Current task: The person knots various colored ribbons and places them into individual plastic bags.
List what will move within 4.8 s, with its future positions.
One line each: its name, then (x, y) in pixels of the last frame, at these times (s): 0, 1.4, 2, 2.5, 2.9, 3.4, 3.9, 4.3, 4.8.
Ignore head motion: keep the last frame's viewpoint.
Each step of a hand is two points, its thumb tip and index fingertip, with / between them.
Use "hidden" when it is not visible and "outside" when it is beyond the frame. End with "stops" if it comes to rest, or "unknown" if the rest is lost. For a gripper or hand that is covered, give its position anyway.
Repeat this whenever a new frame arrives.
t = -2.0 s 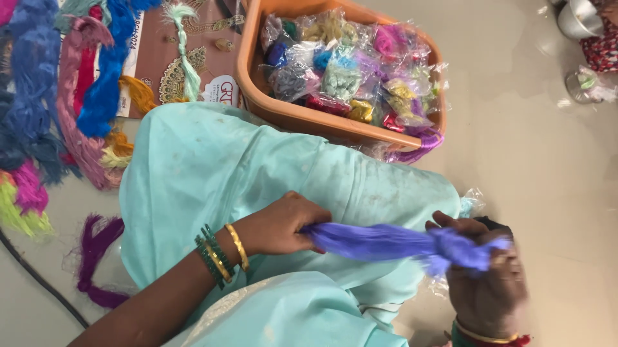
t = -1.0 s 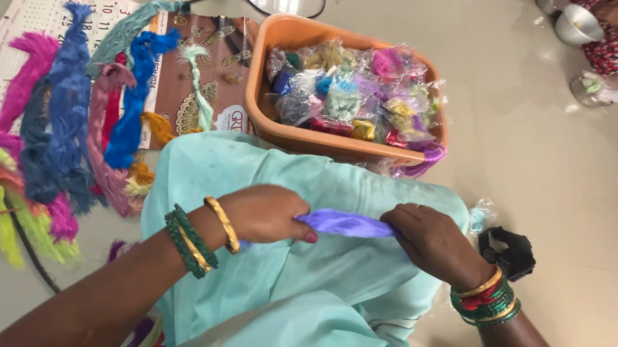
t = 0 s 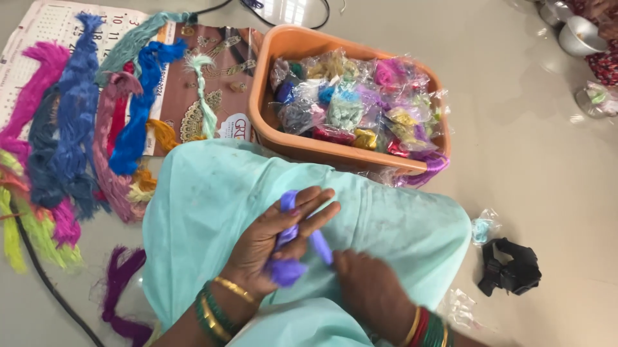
lavender thread skein: (295, 241) (317, 260) (315, 254) (317, 252) (317, 256) (313, 262) (317, 269) (326, 256) (335, 244)
left hand: (300, 213)/(316, 200) (327, 295)/(328, 290) (323, 273)/(314, 258) (315, 263)/(317, 240) (313, 263)/(320, 258) (303, 269)/(311, 265) (304, 275)/(315, 265) (315, 255)/(325, 256) (318, 255)/(321, 251)
right hand: (344, 277)/(340, 262) (324, 285)/(314, 239) (323, 275)/(323, 235) (332, 267)/(330, 243) (334, 271)/(328, 248) (331, 271)/(324, 254) (320, 264)/(319, 253) (328, 274)/(336, 245) (350, 251)/(358, 231)

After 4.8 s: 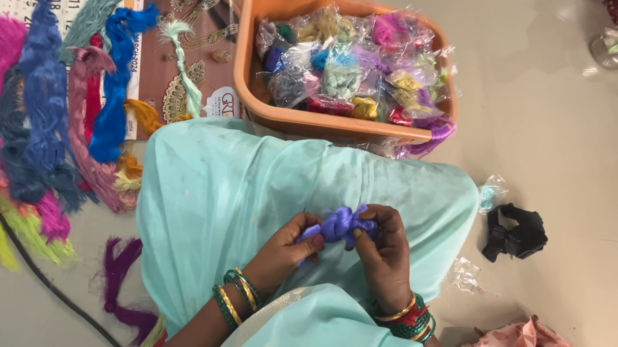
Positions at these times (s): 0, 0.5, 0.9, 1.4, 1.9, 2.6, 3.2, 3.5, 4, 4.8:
lavender thread skein: (341, 226) (301, 235) (304, 232) (303, 235) (297, 247) (301, 233) stops
left hand: (323, 238)/(327, 232) (320, 233)/(315, 221) (327, 240)/(318, 230) (327, 238)/(321, 228) (305, 210)/(312, 213) (310, 205)/(305, 202) (313, 201)/(307, 191) stops
right hand: (357, 232)/(365, 211) (344, 249)/(351, 247) (347, 187)/(354, 191) (354, 139)/(362, 141) (372, 185)/(363, 177) (331, 177)/(337, 163) (341, 153)/(337, 145) (341, 152)/(339, 143) (355, 160)/(352, 156) (321, 177)/(309, 172)

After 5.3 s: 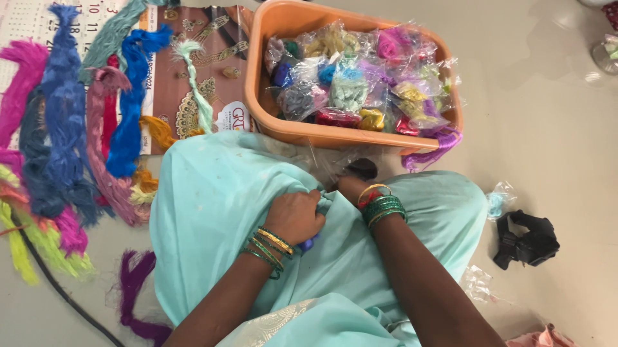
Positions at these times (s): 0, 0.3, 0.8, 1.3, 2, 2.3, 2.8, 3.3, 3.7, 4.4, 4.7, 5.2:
lavender thread skein: (306, 244) (307, 243) (307, 241) (308, 231) (302, 206) (387, 195) (428, 210) (398, 214) (387, 251) (364, 266) (373, 270) (364, 270)
small clear plastic bag: hidden hidden (366, 163) (360, 150) (340, 244) (340, 244) (340, 253) (378, 268) (365, 263) (360, 280) (362, 286) (359, 296)
left hand: (317, 214)/(312, 204) (317, 213)/(311, 204) (319, 214)/(315, 201) (319, 207)/(320, 185) (272, 179)/(296, 186) (385, 236)/(369, 186) (325, 225)/(329, 212) (355, 253)/(361, 259) (350, 279)/(357, 283) (347, 280)/(355, 285) (349, 287)/(357, 287) (351, 270)/(356, 267)
right hand: (334, 197)/(334, 195) (379, 158)/(380, 156) (375, 165)/(380, 162) (393, 153)/(394, 144) (350, 207)/(345, 169) (369, 211)/(379, 184) (422, 214)/(443, 194) (398, 238)/(399, 190) (400, 268)/(386, 223) (372, 290)/(355, 257) (382, 284)/(370, 254) (373, 284)/(357, 264)

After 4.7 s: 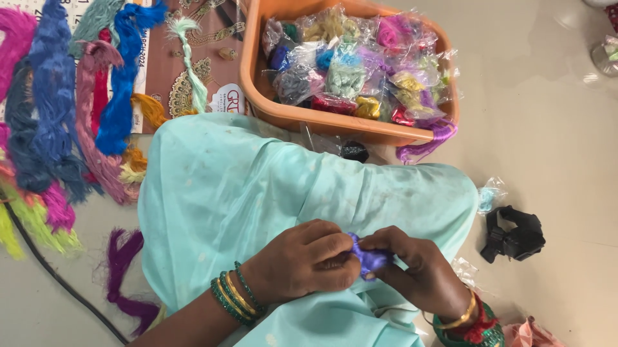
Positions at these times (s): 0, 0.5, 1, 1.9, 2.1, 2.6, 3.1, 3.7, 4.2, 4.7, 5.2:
lavender thread skein: (369, 256) (360, 256) (361, 247) (364, 279) (357, 290) (349, 260) (333, 262) (333, 269) (350, 209) (405, 109) (405, 109)
small clear plastic bag: (360, 268) (358, 275) (366, 264) (373, 280) (368, 293) (355, 250) (336, 254) (333, 263) (348, 202) (411, 108) (411, 108)
dusty pink thread skein: (85, 120) (85, 120) (85, 120) (85, 120) (85, 120) (85, 120) (85, 120) (85, 120) (85, 120) (85, 120) (89, 96)
left hand: (345, 272)/(353, 272) (347, 255)/(353, 252) (347, 243)/(357, 237) (352, 268)/(363, 264) (366, 267)/(375, 269) (343, 215)/(348, 217) (341, 234)/(336, 228) (329, 245)/(329, 243) (301, 213)/(300, 192) (126, 129)/(110, 123) (116, 129)/(106, 125)
right hand: (377, 272)/(367, 242) (369, 271)/(353, 250) (387, 246)/(372, 237) (407, 301)/(376, 268) (405, 310)/(394, 298) (375, 255)/(380, 244) (352, 230)/(353, 222) (350, 255)/(337, 247) (371, 193)/(366, 191) (414, 120)/(445, 100) (383, 177)/(386, 162)

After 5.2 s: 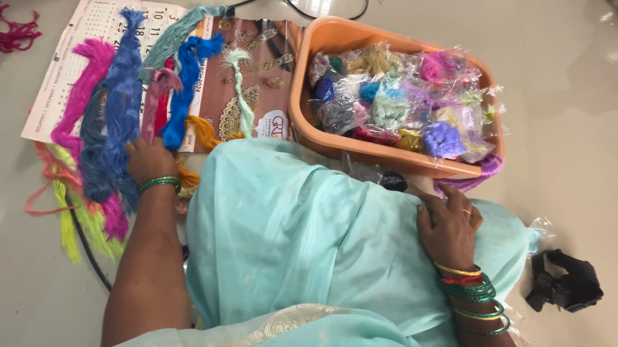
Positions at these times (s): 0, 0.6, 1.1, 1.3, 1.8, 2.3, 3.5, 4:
bright blue thread skein: (182, 94) (215, 92) (212, 104) (219, 95) (225, 79) (239, 73) (412, 253) (429, 287)
dusty pink thread skein: (151, 120) (180, 96) (172, 88) (172, 96) (144, 150) stops
mustard orange thread skein: (202, 133) (225, 135) (219, 121) (209, 143) (181, 159) stops
left hand: (167, 148)/(159, 145) (199, 121)/(182, 122) (178, 93)/(178, 93) (194, 105)/(169, 109) (213, 109)/(204, 100) (226, 106)/(212, 97) (336, 215)/(331, 198) (354, 231)/(355, 220)
right hand: (421, 211)/(425, 196) (473, 234)/(476, 221) (474, 232)/(475, 220) (475, 230)/(476, 218) (469, 229)/(470, 218) (470, 236)/(470, 223) (488, 290)/(469, 263) (419, 264)/(429, 224)

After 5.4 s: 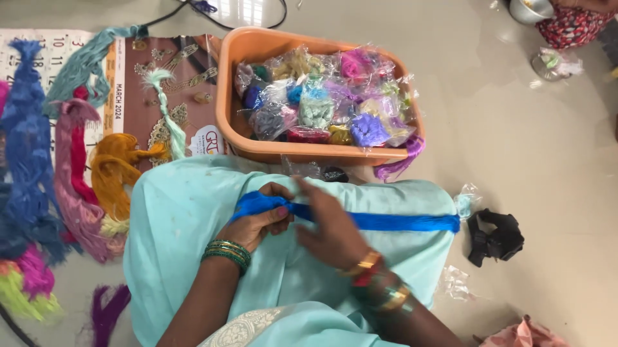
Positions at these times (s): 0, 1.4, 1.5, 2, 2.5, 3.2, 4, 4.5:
bright blue thread skein: (357, 221) (323, 207) (335, 212) (359, 222) (358, 212) (366, 221) (336, 219) (335, 209)
left hand: (286, 209)/(288, 197) (275, 211)/(272, 201) (272, 209)/(270, 201) (280, 216)/(275, 203) (279, 213)/(272, 203) (279, 212)/(274, 202) (279, 212)/(279, 202) (269, 211)/(271, 201)
right hand: (301, 227)/(296, 179) (412, 211)/(403, 203) (450, 223)/(445, 219) (295, 236)/(296, 189) (477, 216)/(466, 197) (318, 217)/(295, 193) (345, 211)/(343, 184) (432, 220)/(417, 204)

